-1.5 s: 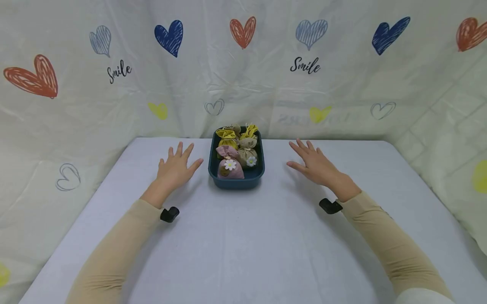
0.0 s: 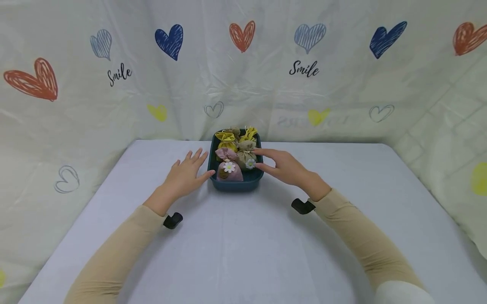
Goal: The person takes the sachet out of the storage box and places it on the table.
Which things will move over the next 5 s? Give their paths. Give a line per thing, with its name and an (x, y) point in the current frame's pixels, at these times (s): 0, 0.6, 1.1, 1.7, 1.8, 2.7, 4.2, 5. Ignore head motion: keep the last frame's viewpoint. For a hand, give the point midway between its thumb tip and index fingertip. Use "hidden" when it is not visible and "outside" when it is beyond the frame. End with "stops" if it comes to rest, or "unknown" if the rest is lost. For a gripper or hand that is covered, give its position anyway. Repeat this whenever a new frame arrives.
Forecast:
left hand: (217, 162) (221, 163) (222, 165) (225, 168) (225, 168) unknown
right hand: (261, 159) (250, 156) (244, 162) (242, 166) (242, 166) (241, 169) (235, 169) (235, 169)

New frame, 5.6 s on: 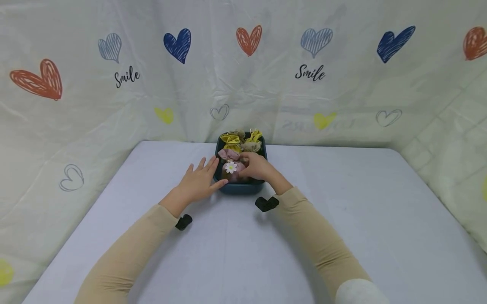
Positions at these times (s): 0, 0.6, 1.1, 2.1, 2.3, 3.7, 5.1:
pink sachet with white flower: (231, 167) (240, 162) (245, 157) (267, 158) (275, 158) (319, 156) (334, 160)
right hand: (244, 166) (251, 159) (258, 156) (283, 157) (288, 157) (332, 156) (347, 161)

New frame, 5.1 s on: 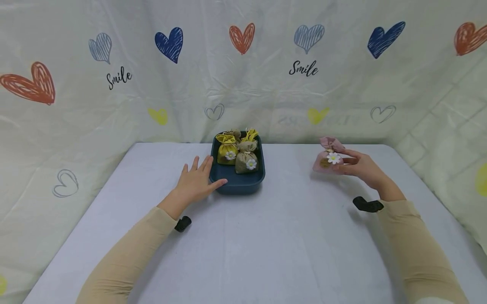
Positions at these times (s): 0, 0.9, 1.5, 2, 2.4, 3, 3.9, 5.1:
right hand: (343, 159) (347, 158) (350, 159) (350, 159) (351, 161) (357, 157) (342, 153) (306, 151)

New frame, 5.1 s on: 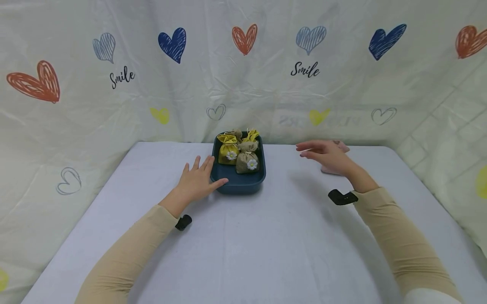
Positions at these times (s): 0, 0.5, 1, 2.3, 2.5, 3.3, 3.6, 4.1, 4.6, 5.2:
right hand: (307, 151) (295, 148) (284, 148) (266, 145) (265, 145) (258, 146) (256, 148) (257, 156) (259, 157) (254, 150)

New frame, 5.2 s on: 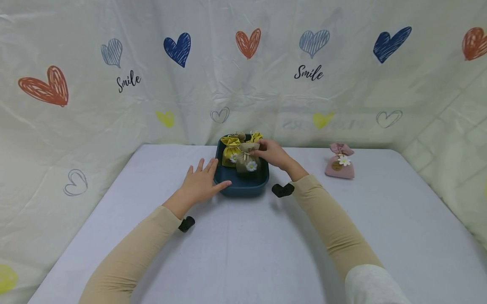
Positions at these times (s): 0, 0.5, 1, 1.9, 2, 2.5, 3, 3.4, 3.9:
beige burlap sachet with white flower: (247, 158) (245, 153) (247, 155) (256, 158) (258, 158) (267, 159) (278, 164) (290, 167) (305, 169)
right hand: (257, 152) (257, 144) (259, 144) (266, 149) (268, 148) (279, 149) (291, 153) (303, 156) (320, 158)

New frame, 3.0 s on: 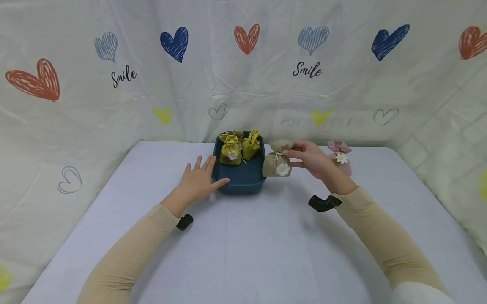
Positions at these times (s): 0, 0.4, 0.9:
beige burlap sachet with white flower: (277, 161) (289, 165) (304, 166)
right hand: (289, 151) (301, 154) (318, 156)

